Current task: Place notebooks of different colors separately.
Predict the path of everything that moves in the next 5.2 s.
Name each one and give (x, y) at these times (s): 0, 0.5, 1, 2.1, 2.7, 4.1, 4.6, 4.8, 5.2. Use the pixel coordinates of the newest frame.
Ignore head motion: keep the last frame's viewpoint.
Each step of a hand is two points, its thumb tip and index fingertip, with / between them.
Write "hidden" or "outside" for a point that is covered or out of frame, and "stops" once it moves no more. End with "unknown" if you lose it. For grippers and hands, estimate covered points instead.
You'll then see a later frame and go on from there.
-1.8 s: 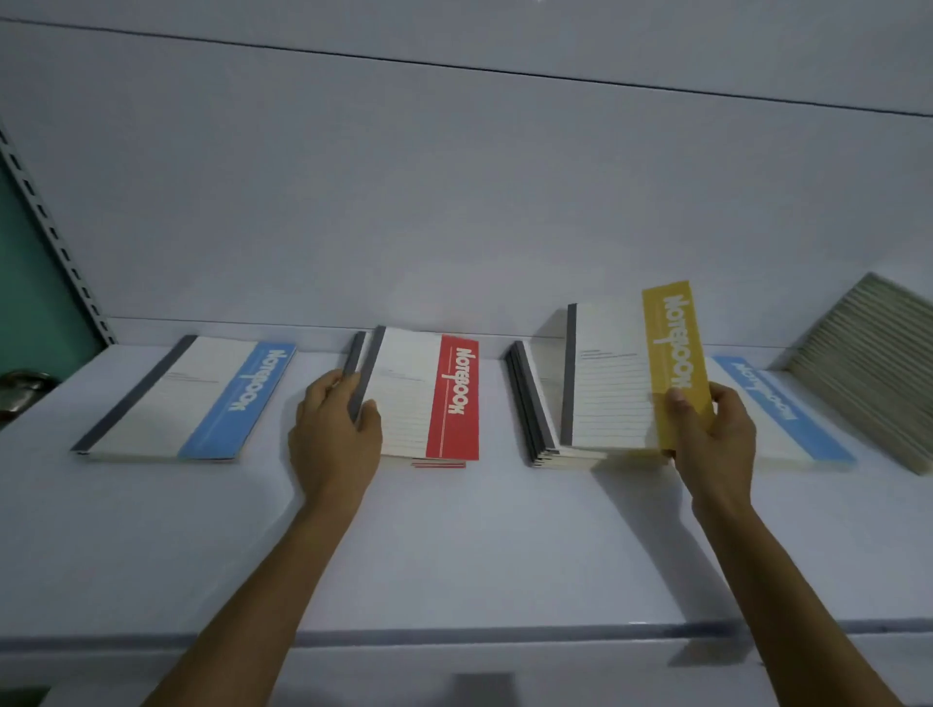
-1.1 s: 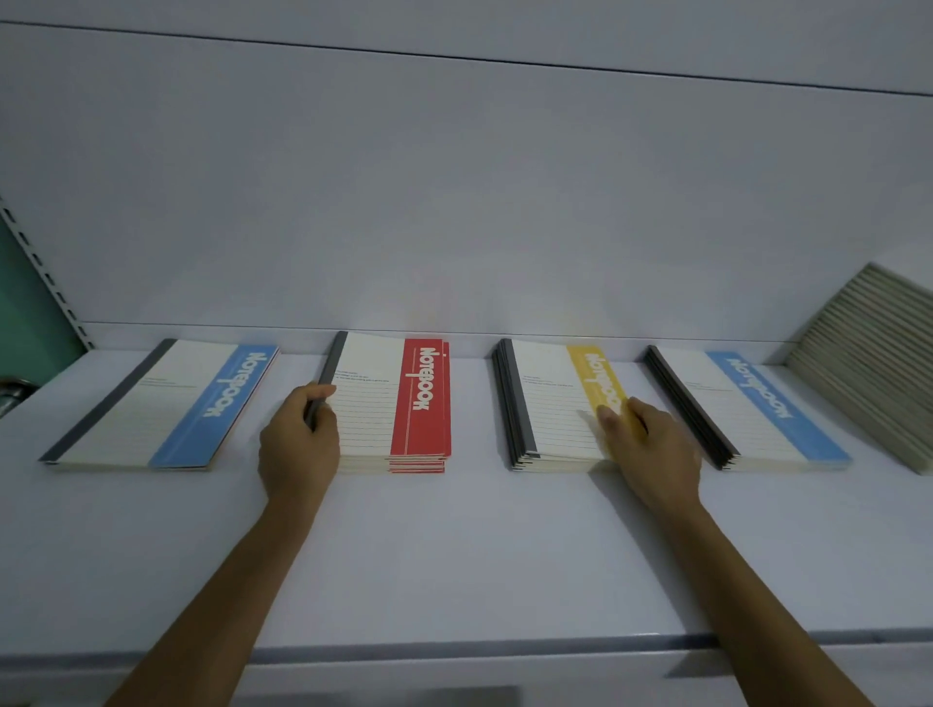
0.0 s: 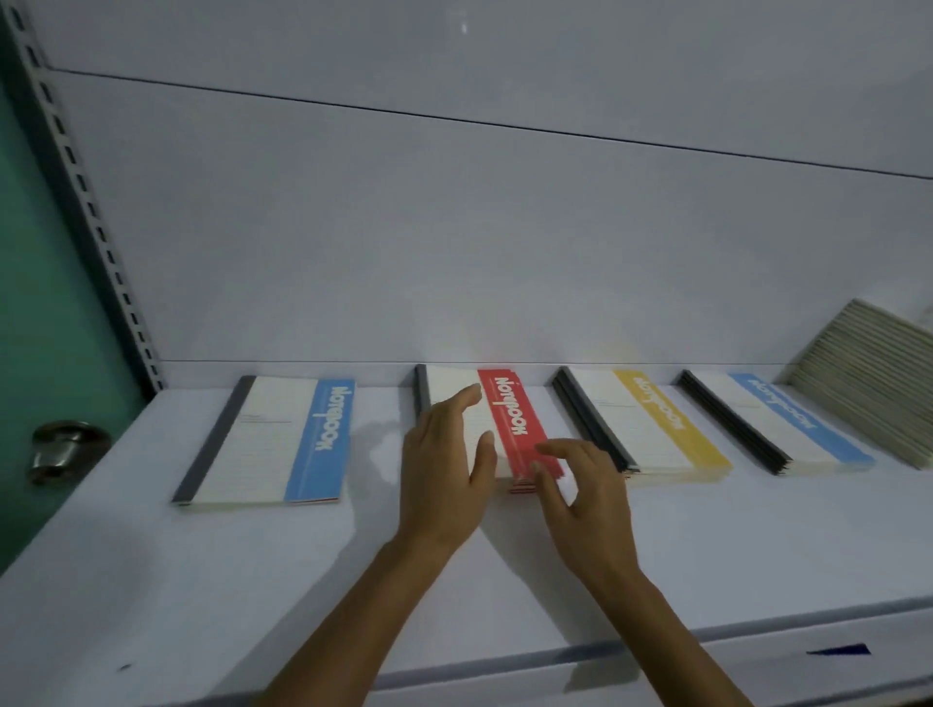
blue-striped notebook: (271, 439) (280, 439) (265, 483) (316, 472) outside outside (903, 458) (900, 443) (838, 406)
blue-striped notebook: hidden hidden (238, 389) (144, 431) (787, 650) (883, 364) (771, 408) (780, 410) (753, 398)
left hand: (494, 428)/(476, 392) (283, 464)/(282, 425) (214, 474)/(213, 448) (76, 489)/(82, 447) outside/(726, 671) (867, 453)/(839, 420) (743, 426)/(739, 416) (761, 429)/(737, 418) (770, 420)/(737, 436)
right hand: (531, 466)/(537, 445) (373, 475)/(376, 455) (287, 505)/(347, 451) (371, 497)/(391, 488) outside outside (919, 458)/(922, 437) (920, 449)/(922, 435) (826, 422)/(823, 398)

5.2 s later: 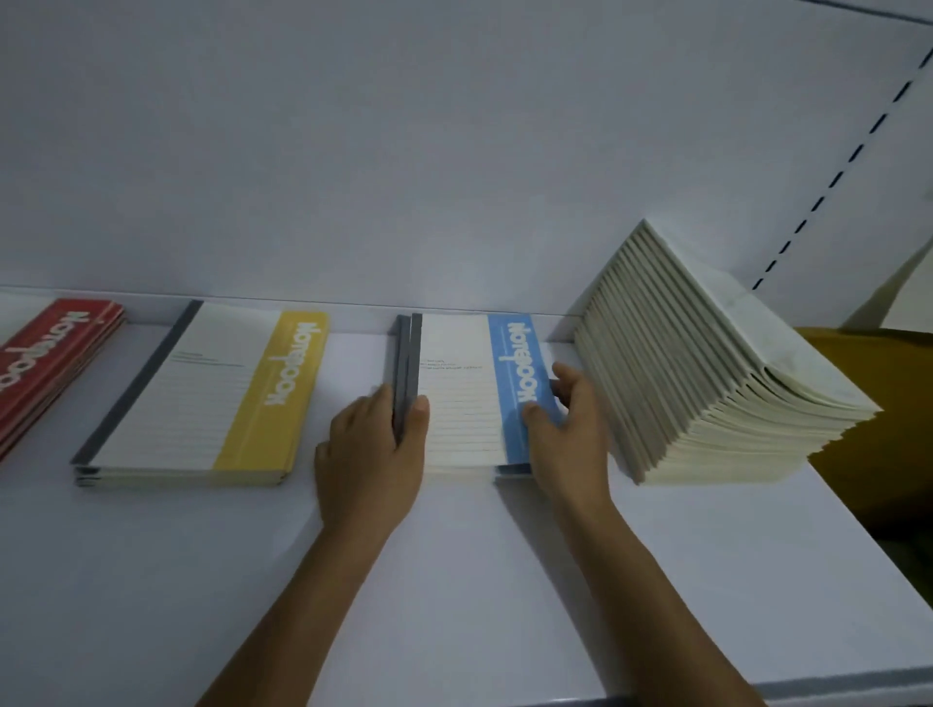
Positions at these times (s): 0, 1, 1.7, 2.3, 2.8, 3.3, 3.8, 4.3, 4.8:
red-striped notebook: hidden hidden hidden hidden hidden hidden (2, 333) (2, 333) outside
left hand: (416, 400)/(403, 415) (469, 472)/(395, 376) (443, 482)/(381, 397) unknown
right hand: (529, 405)/(545, 369) (485, 477)/(514, 409) (486, 490)/(531, 407) outside unknown

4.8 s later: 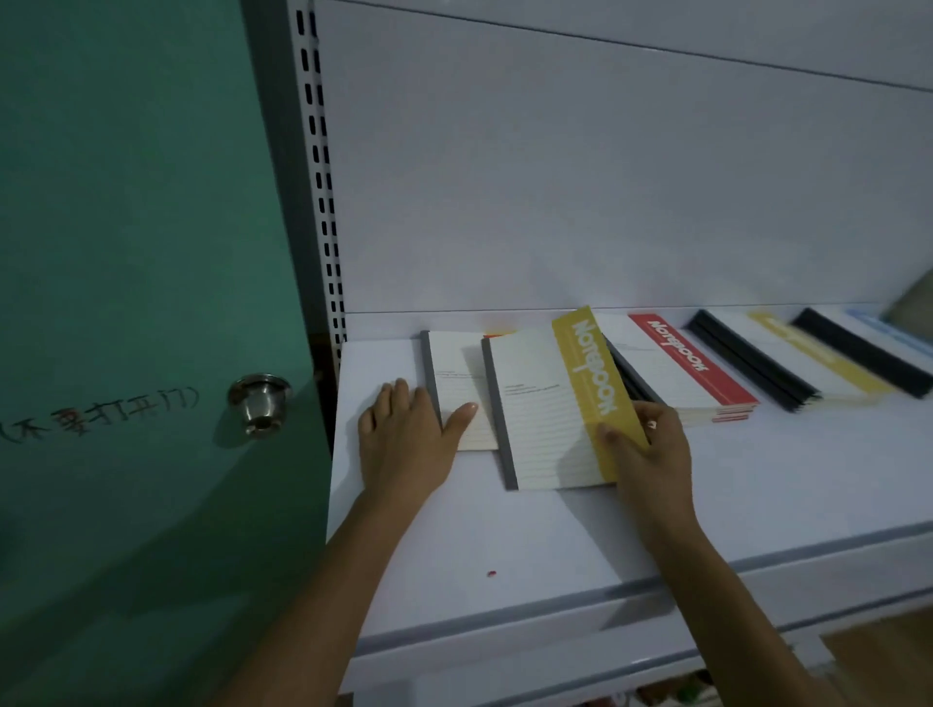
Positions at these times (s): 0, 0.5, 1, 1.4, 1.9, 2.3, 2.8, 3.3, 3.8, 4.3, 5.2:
yellow-striped notebook: (563, 404) (572, 387) (706, 384) outside outside outside (839, 329) (796, 350) (821, 340) stops
red-striped notebook: (459, 382) (446, 349) (472, 309) (712, 450) (788, 468) (725, 362) (666, 354) (682, 356) (706, 359) stops
left hand: (464, 401)/(421, 379) (402, 366)/(392, 376) (461, 364)/(442, 322) (796, 539)/(749, 497) (878, 558)/(858, 505) (774, 395)/(728, 351) (668, 380)/(632, 342) (662, 377)/(637, 365) (659, 379)/(636, 370) (653, 380)/(615, 361) (502, 422)/(469, 398)
right hand: (600, 421)/(619, 408) (621, 410)/(621, 401) (783, 443)/(768, 442) outside outside outside (888, 333)/(875, 331) (840, 358)/(828, 341) (832, 369)/(826, 344) (831, 397)/(800, 376) (560, 421)/(558, 392)

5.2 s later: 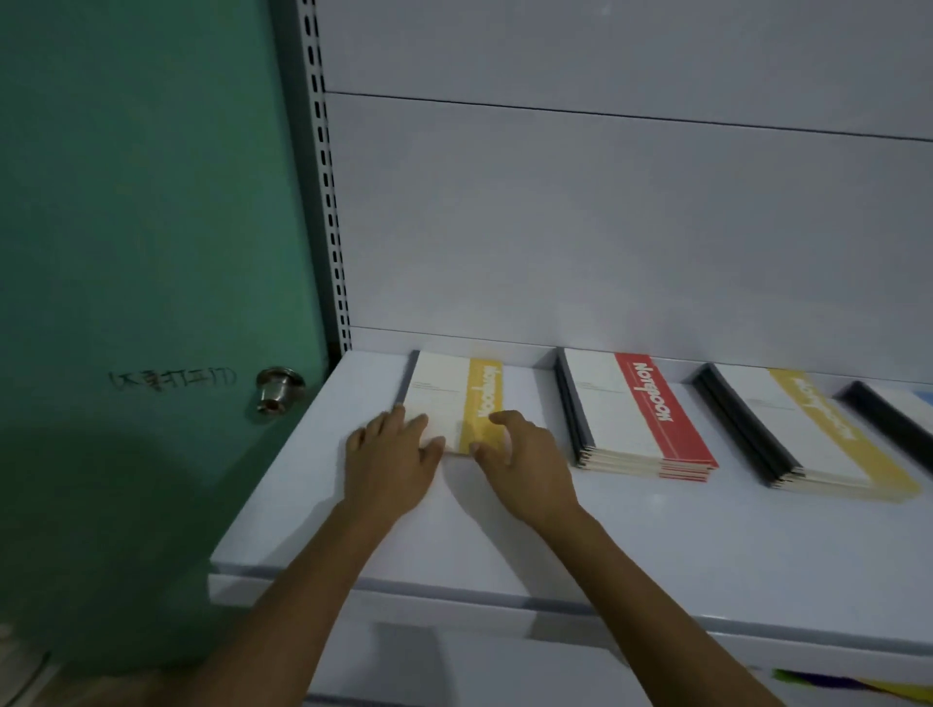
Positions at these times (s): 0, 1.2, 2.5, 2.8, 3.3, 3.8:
yellow-striped notebook: (453, 402) (563, 424) outside outside (809, 392) (771, 431)
blue-striped notebook: hidden (461, 389) (899, 484) outside outside outside
left hand: (436, 434)/(421, 410) (458, 450)/(483, 464) outside/(860, 476) outside/(932, 386) (794, 382)/(774, 339) (761, 420)/(747, 392)
right hand: (473, 439)/(489, 415) (593, 494)/(586, 484) outside outside outside outside

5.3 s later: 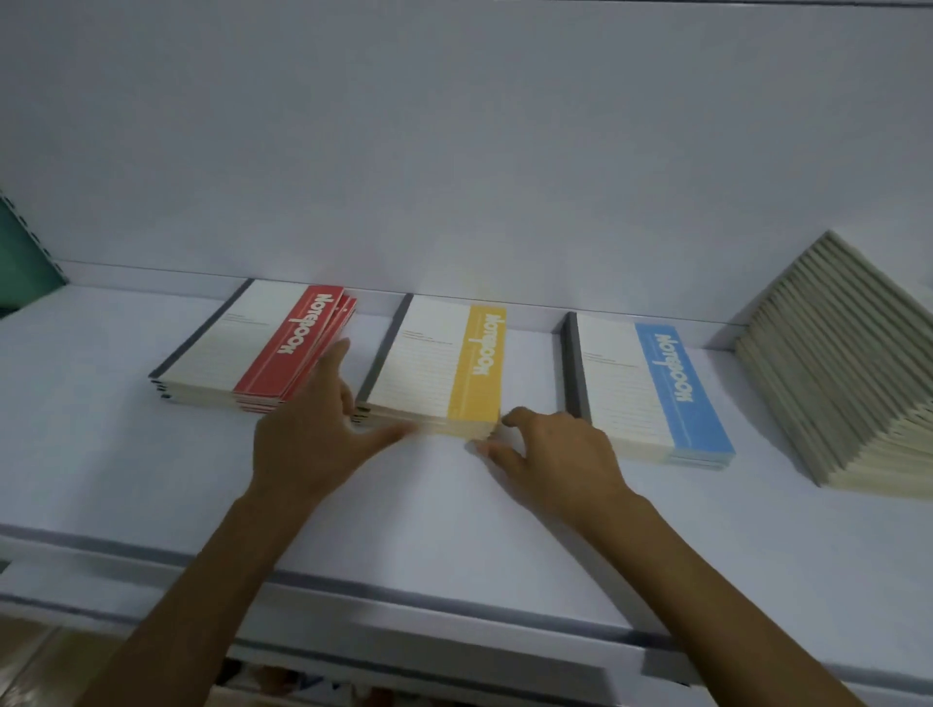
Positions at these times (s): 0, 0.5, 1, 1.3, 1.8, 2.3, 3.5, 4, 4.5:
left hand: (417, 427)/(347, 336) (381, 418)/(349, 407) (386, 411)/(360, 390) (388, 407)/(362, 388) (291, 444)/(251, 454) (195, 398)/(168, 380) (168, 383)/(143, 388) (182, 388)/(155, 383) (183, 380)/(159, 378)
right hand: (476, 439)/(502, 420) (453, 428)/(494, 436) (453, 423)/(497, 436) (441, 421)/(499, 422) (334, 440)/(363, 449) (239, 400)/(299, 386) (213, 399)/(304, 384) (234, 398)/(302, 368) (240, 393)/(307, 389)

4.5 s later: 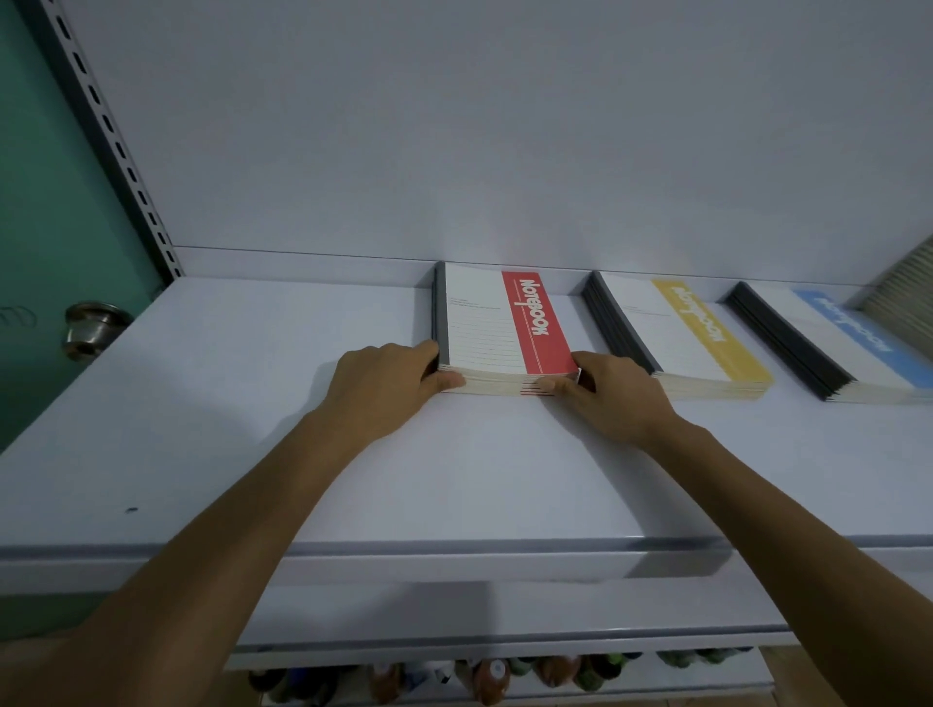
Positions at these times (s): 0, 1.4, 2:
left hand: (458, 370)/(415, 371) (855, 399)/(801, 388) (853, 383)/(794, 378)
right hand: (540, 377)/(556, 371) (931, 407)/outside (925, 393)/(923, 391)

